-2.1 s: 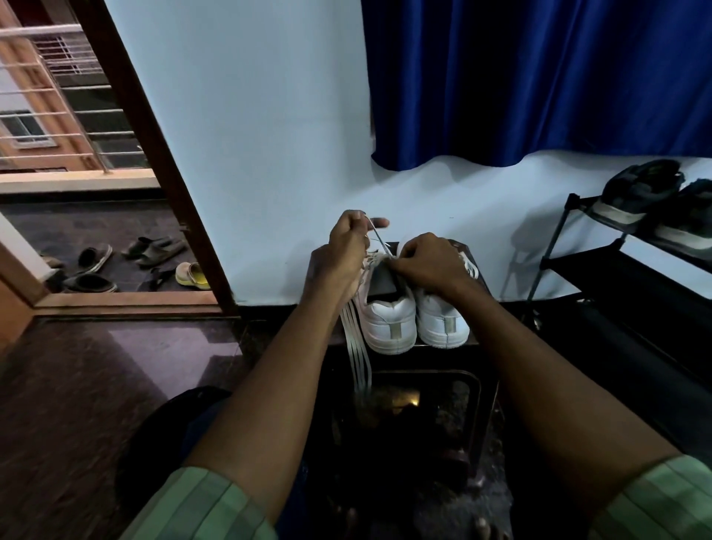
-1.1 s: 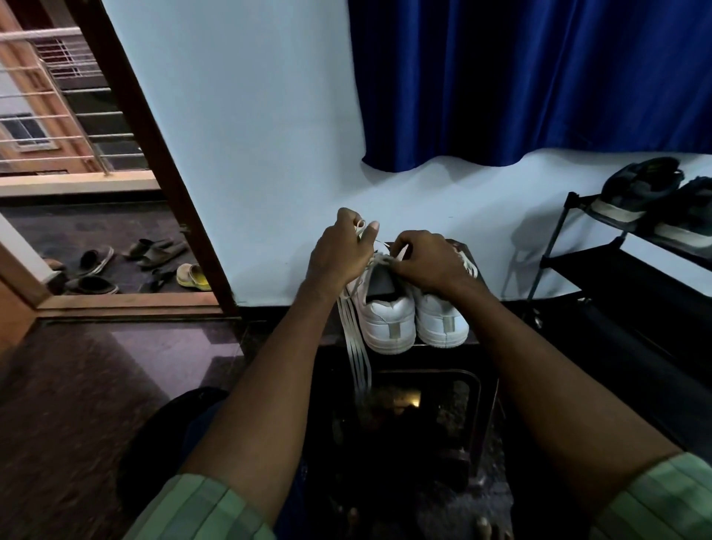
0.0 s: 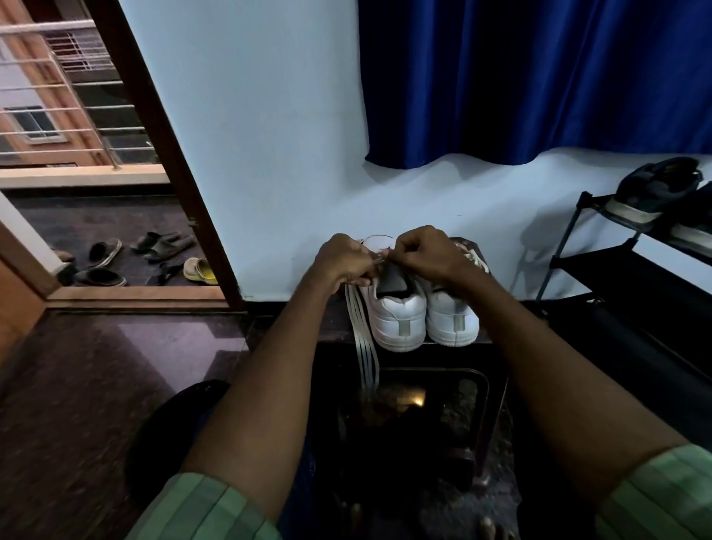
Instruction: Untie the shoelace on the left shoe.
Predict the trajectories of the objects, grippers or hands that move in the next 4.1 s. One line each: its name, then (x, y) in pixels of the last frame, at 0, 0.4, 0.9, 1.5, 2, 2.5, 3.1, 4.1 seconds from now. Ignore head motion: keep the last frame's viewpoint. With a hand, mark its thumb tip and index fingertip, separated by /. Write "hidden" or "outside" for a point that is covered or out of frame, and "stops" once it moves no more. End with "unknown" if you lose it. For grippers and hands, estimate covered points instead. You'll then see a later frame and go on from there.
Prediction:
left hand: (378, 272)/(376, 268) (372, 267)/(372, 266) (369, 269)/(373, 265) (373, 267)/(372, 264) (368, 270)/(371, 265) (379, 261)/(381, 261) (379, 260)/(372, 262) (365, 262)/(369, 260)
right hand: (384, 251)/(403, 266) (391, 226)/(408, 236) (392, 263)/(385, 263) (390, 236)/(389, 242) (393, 260)/(388, 258) (425, 225)/(430, 213) (388, 256)/(381, 249) (387, 250)/(398, 256)

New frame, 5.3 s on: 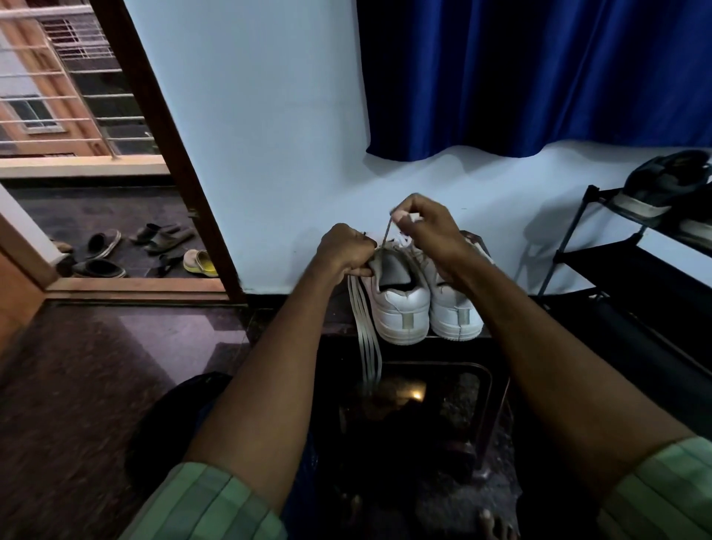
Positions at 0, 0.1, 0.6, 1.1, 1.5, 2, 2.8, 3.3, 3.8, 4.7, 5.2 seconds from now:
white shoelace: (388, 230) (397, 238) (398, 235) (402, 237) (399, 238) (400, 233) (391, 237) (387, 230) (393, 233) (383, 244) (384, 240)
left hand: (369, 255)/(374, 254) (369, 253)/(374, 254) (369, 254)/(374, 252) (389, 259)/(398, 248) (398, 253)/(397, 251) (390, 231)/(392, 247) (400, 253)/(392, 230) (393, 214)/(377, 224) (392, 235)/(397, 237) (353, 230)/(352, 238) (382, 247)/(388, 242)
right hand: (396, 218)/(398, 225) (404, 215)/(405, 221) (405, 208)/(408, 215) (411, 231)/(412, 224) (420, 247)/(401, 248) (421, 247)/(405, 248) (418, 246)/(404, 249) (419, 247)/(405, 248) (418, 244)/(405, 248) (415, 245)/(400, 242) (407, 248)/(403, 243)

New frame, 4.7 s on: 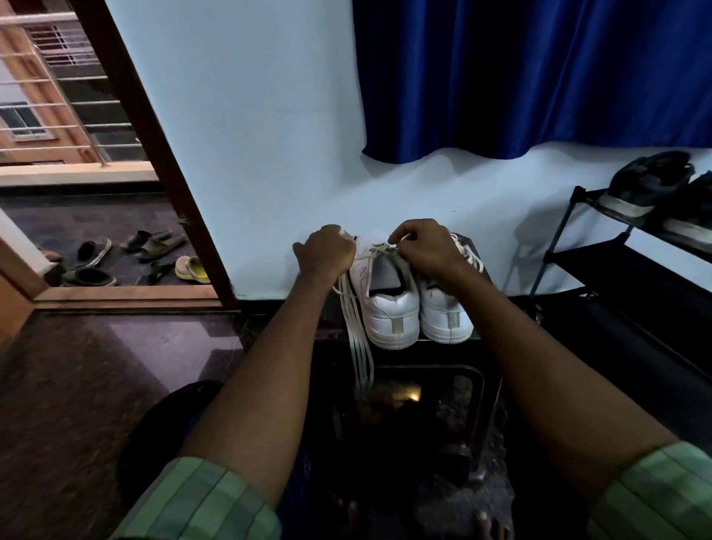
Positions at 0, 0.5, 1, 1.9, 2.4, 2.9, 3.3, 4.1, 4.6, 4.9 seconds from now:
white shoelace: (374, 248) (374, 244) (389, 243) (382, 235) (390, 243) (386, 238) (385, 230) (371, 252) (375, 246) (375, 237)
left hand: (344, 235)/(343, 242) (373, 251)/(378, 246) (384, 254)/(387, 248) (377, 214)/(386, 232) (380, 239)/(378, 250) (385, 241)/(380, 233) (373, 211)/(385, 225) (372, 242)/(341, 236) (364, 257)/(361, 255) (360, 258)/(360, 257)
right hand: (406, 248)/(391, 246) (397, 252)/(393, 246) (410, 257)/(398, 248) (403, 252)/(397, 246) (399, 248)/(398, 245) (397, 248)/(397, 246) (405, 250)/(397, 247) (389, 259)/(380, 253) (380, 240)/(385, 246) (388, 225)/(382, 235)

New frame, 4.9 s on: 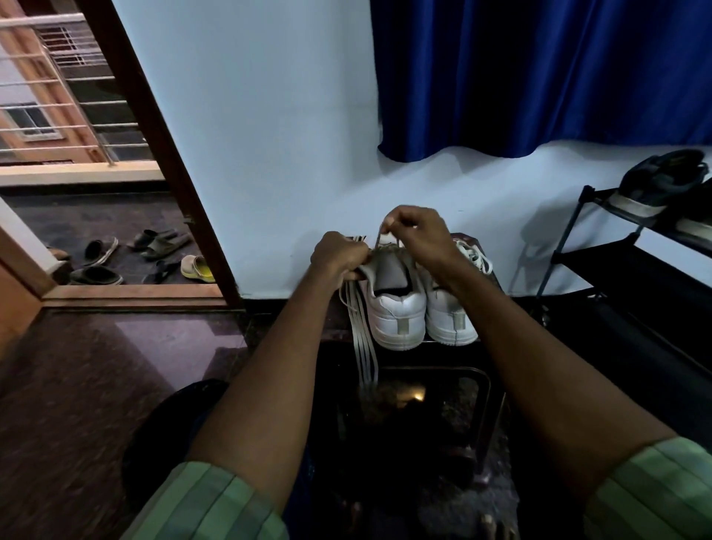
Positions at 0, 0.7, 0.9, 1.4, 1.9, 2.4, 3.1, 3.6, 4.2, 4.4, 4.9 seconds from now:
left hand: (364, 259)/(364, 257) (369, 257)/(366, 255) (368, 255)/(365, 255) (369, 254)/(366, 256) (368, 256)/(366, 255) (368, 257)/(368, 255) (372, 250)/(381, 243) (373, 247)/(366, 253) (365, 261)/(366, 256) (369, 259)/(368, 256) (371, 253)/(370, 254)
right hand: (393, 226)/(387, 236) (389, 247)/(382, 249) (392, 215)/(394, 231) (397, 212)/(392, 233) (396, 219)/(391, 226) (389, 246)/(381, 248) (405, 240)/(411, 220) (404, 255)/(383, 245) (379, 249)/(382, 252) (384, 221)/(395, 242) (377, 242)/(387, 233)

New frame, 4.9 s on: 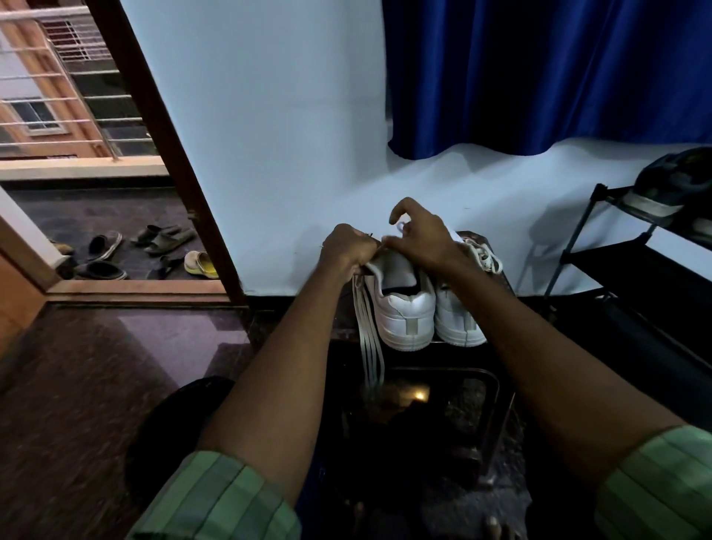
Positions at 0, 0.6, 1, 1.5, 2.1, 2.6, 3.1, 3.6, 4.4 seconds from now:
left hand: (379, 250)/(378, 251) (374, 254)/(375, 253) (375, 254)/(375, 253) (377, 254)/(378, 253) (376, 256)/(376, 253) (390, 249)/(396, 240) (381, 231)/(390, 235) (389, 222)/(384, 244) (379, 210)/(391, 223)
right hand: (385, 239)/(395, 230) (392, 235)/(391, 236) (392, 247)/(390, 246) (397, 247)/(392, 244) (411, 208)/(401, 213) (416, 232)/(431, 208) (414, 241)/(399, 234) (411, 243)/(399, 242) (418, 248)/(402, 241)

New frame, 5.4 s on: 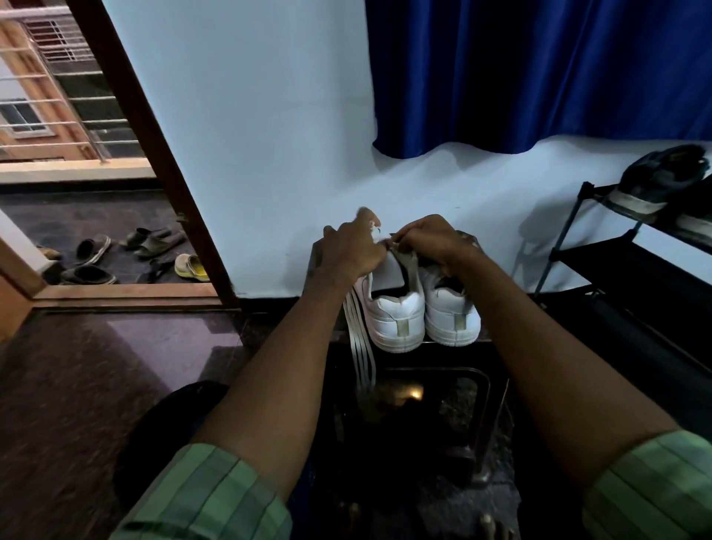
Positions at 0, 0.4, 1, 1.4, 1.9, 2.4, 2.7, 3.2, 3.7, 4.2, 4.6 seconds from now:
white shoelace: (375, 228) (359, 206) (395, 237) (416, 214) (402, 217) (400, 219) (399, 230) (410, 208) (414, 208) (416, 212) (403, 235)
left hand: (382, 239)/(374, 232) (347, 201)/(360, 208) (373, 244)/(368, 247) (387, 250)/(374, 250) (380, 266)/(368, 236) stops
right hand: (401, 248)/(397, 249) (400, 247)/(403, 249) (407, 249)/(405, 251) (422, 220)/(413, 219) (411, 184)/(396, 214) (399, 200)/(401, 230) (393, 225)/(406, 233) (395, 201)/(413, 224) (401, 194)/(405, 224) (416, 171)/(406, 198) (396, 240)/(410, 235)

